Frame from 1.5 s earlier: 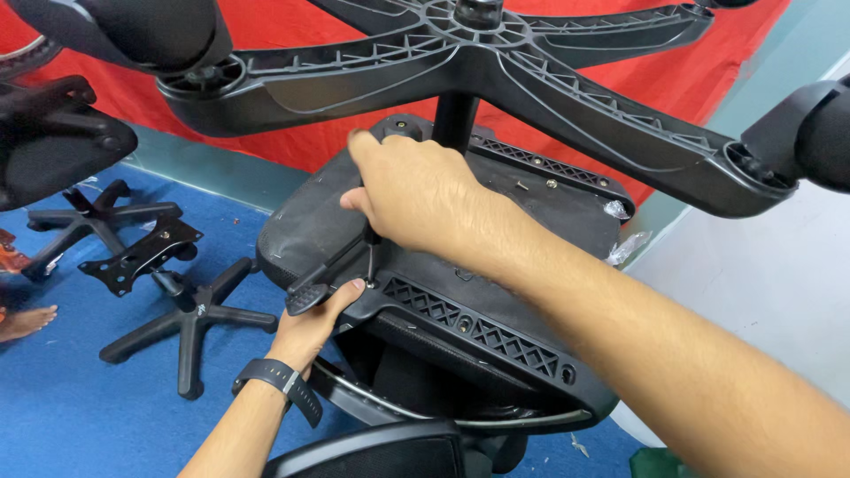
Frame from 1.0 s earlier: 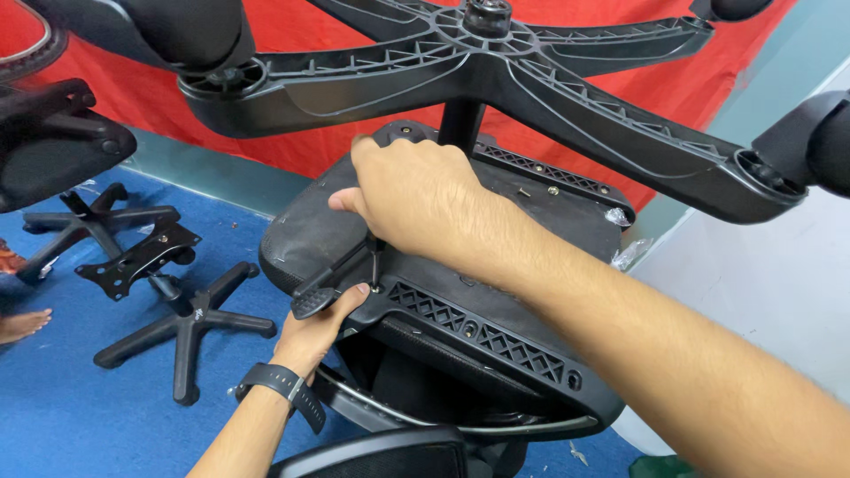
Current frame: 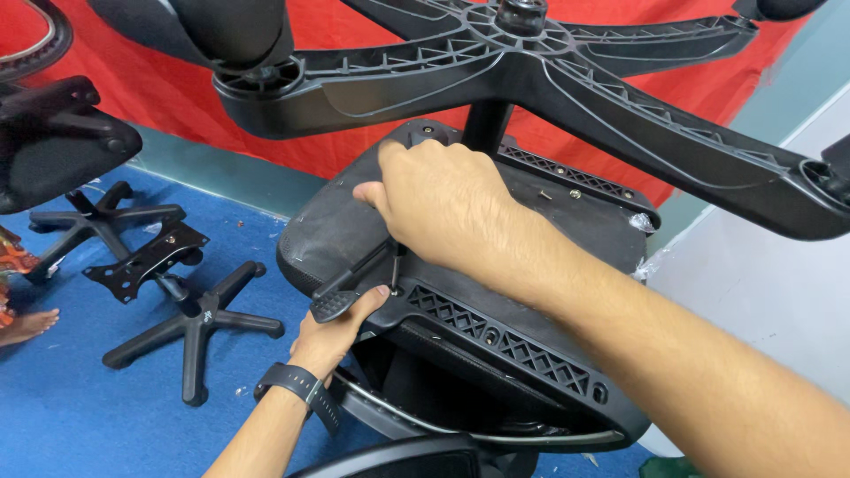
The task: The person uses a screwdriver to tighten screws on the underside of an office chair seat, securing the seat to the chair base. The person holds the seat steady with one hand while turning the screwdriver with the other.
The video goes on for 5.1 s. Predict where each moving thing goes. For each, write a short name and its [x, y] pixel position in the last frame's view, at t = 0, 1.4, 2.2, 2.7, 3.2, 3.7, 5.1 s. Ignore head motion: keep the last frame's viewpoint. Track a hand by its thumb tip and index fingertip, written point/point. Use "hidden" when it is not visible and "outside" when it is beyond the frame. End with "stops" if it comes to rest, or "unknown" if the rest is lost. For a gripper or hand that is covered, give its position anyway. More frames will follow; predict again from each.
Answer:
black-handled screwdriver: [398, 247] [409, 258] [406, 246] [418, 236] [455, 252] [477, 281] [418, 238]
left hand: [384, 291]/[369, 277] [383, 283]/[371, 259] [381, 285]/[368, 262] [382, 286]/[365, 261] [377, 285]/[360, 263] [374, 285]/[354, 260] [391, 291]/[373, 264]
right hand: [372, 199]/[411, 183] [384, 236]/[402, 167] [393, 227]/[377, 180] [396, 226]/[404, 195] [453, 243]/[457, 217] [502, 304]/[499, 266] [399, 218]/[410, 178]

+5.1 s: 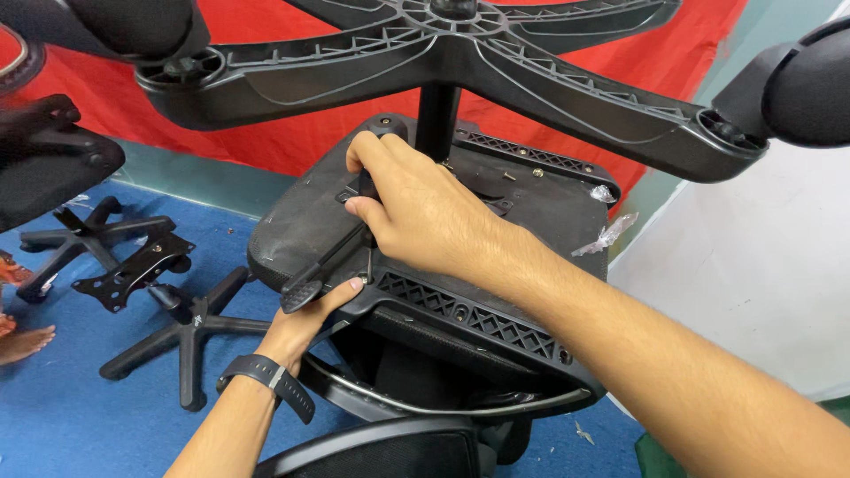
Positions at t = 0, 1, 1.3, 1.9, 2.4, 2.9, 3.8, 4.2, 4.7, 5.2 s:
black-handled screwdriver: [369, 226] [360, 220] [366, 216] [360, 225] [355, 224] [350, 227] [366, 226] [364, 225] [351, 223] [362, 223]
left hand: [361, 284]/[346, 260] [358, 288]/[346, 273] [355, 311]/[343, 275] [353, 294]/[346, 277] [352, 293]/[345, 282] [352, 293]/[347, 286] stops
right hand: [349, 207]/[357, 169] [328, 192]/[351, 158] [336, 181]/[360, 142] [327, 197]/[348, 158] [338, 213]/[339, 189] [338, 236]/[314, 201] [333, 187]/[381, 166] [341, 188]/[380, 174] [324, 228]/[324, 208] [330, 212]/[319, 155]

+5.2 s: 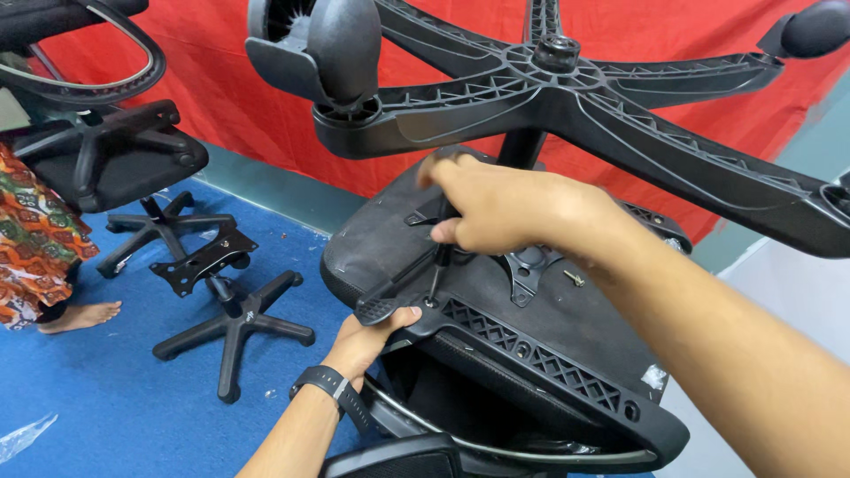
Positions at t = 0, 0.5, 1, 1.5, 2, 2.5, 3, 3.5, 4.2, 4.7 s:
black-handled screwdriver: [444, 247] [456, 243] [447, 244] [445, 246] [440, 244] [448, 247] [459, 249] [468, 246] [443, 254] [459, 253]
small metal screw: [430, 303] [432, 301] [435, 300] [435, 301] [440, 301] [450, 301] [448, 297] [455, 292] [435, 297] [433, 297]
left hand: [417, 313]/[409, 304] [414, 311]/[408, 304] [413, 312]/[405, 307] [417, 312]/[405, 306] [416, 316]/[408, 312] [422, 320]/[419, 323] [421, 318]/[417, 320] [422, 318]/[418, 323] [422, 302]/[395, 304] [420, 301]/[392, 312]
right hand: [418, 234]/[410, 179] [442, 205]/[485, 187] [433, 214]/[476, 192] [429, 213]/[470, 185] [434, 242]/[423, 228] [427, 229]/[434, 206] [440, 223]/[453, 204] [450, 250]/[442, 233] [431, 238]/[468, 200] [452, 236]/[479, 194]

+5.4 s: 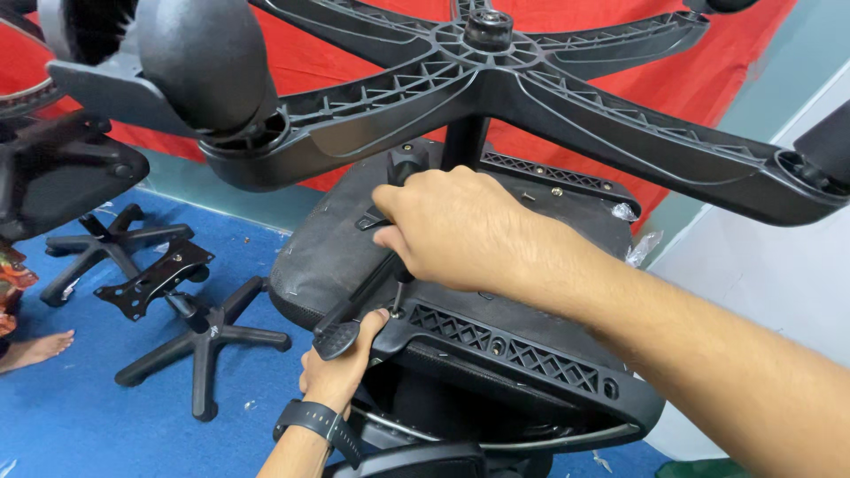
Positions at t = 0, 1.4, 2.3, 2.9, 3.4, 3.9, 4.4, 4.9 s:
right hand: [385, 240]/[406, 221] [398, 241]/[434, 208] [400, 271]/[376, 240] [390, 271]/[379, 218] [392, 274]/[384, 253] [421, 257]/[395, 239] [414, 256]/[402, 238] [389, 256]/[393, 231]

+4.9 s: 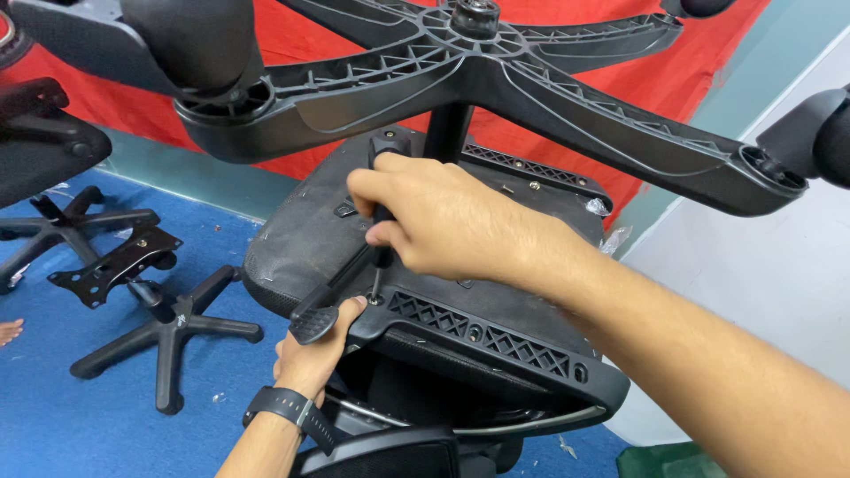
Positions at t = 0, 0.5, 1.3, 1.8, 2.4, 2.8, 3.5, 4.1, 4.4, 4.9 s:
black-handled screwdriver: [382, 250] [416, 254] [440, 282] [404, 248] [383, 236] [380, 239] [364, 256] [371, 255] [375, 259] [367, 255]
right hand: [371, 242]/[375, 217] [430, 256]/[416, 235] [446, 293]/[445, 273] [385, 256]/[410, 193] [358, 235]/[379, 189] [353, 235]/[374, 193] [330, 237]/[328, 187] [337, 228]/[347, 205] [366, 232]/[393, 210] [342, 257]/[333, 242]

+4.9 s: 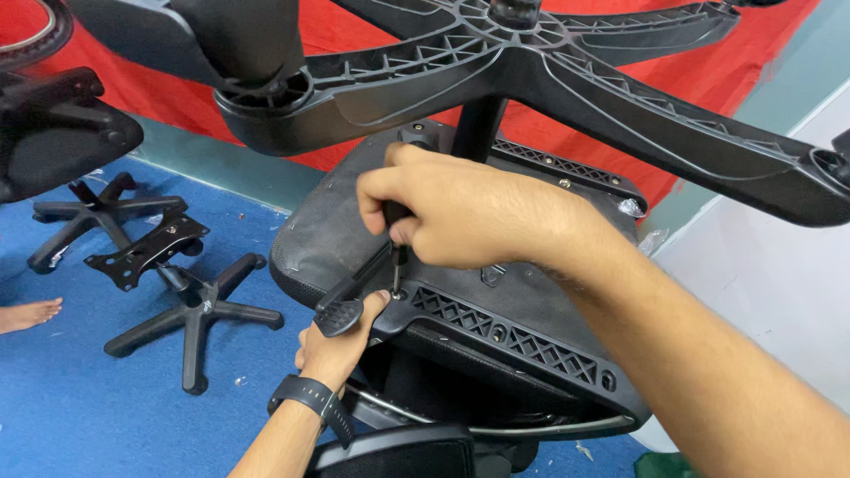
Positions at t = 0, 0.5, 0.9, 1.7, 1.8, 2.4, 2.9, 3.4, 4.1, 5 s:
black-handled screwdriver: [398, 244] [407, 240] stops
right hand: [374, 246]/[365, 231] [376, 244]/[359, 200] [398, 241]/[388, 226] [374, 230]/[378, 192] [400, 201]/[446, 165] [394, 241]/[385, 209] [396, 217]/[399, 151] [399, 200]/[432, 178] [406, 217]/[428, 166] [400, 208]/[428, 190]

